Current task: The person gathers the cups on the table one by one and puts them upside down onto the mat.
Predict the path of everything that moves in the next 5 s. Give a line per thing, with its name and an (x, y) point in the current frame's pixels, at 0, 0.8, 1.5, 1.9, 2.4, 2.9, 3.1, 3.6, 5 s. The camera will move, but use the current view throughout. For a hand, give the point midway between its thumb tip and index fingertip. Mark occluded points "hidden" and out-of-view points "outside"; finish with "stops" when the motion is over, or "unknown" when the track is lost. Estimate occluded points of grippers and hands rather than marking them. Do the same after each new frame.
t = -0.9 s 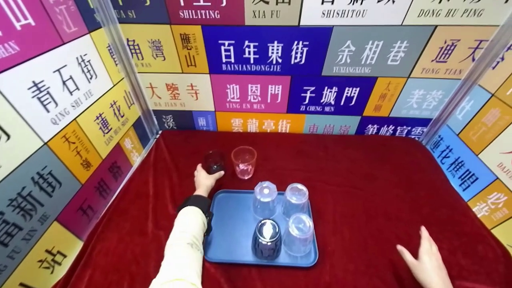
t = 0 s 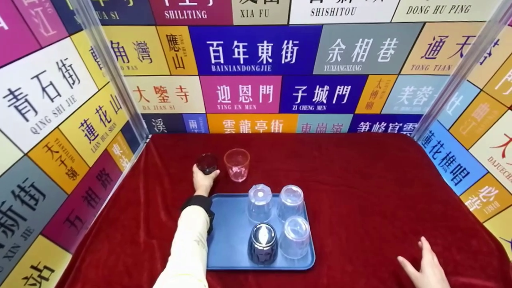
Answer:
dark smoky glass cup: (207, 164) (211, 162) (230, 179) (235, 182) (263, 186) (270, 191) (271, 189) (266, 192) (215, 242)
left hand: (212, 163) (217, 161) (231, 177) (237, 177) (263, 182) (271, 184) (270, 182) (233, 176) (203, 184)
right hand: (416, 242) (409, 240) (392, 229) (353, 207) (284, 184) (276, 185) (278, 184) (275, 192) (224, 241)

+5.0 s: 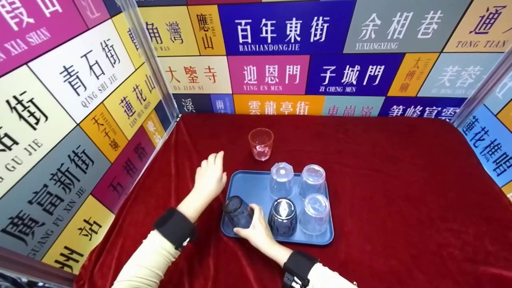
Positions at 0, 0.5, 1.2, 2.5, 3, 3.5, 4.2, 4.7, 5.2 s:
dark smoky glass cup: (238, 213) (244, 215) (248, 218) stops
pink translucent cup: (261, 144) (261, 144) (261, 144) (261, 143) (263, 141) (272, 131) (292, 153) (292, 158) hidden
left hand: (229, 158) (227, 161) (238, 150) (265, 138) (265, 135) (267, 125) (286, 149) (288, 154) unknown
right hand: (247, 213) (252, 212) (302, 186) unknown

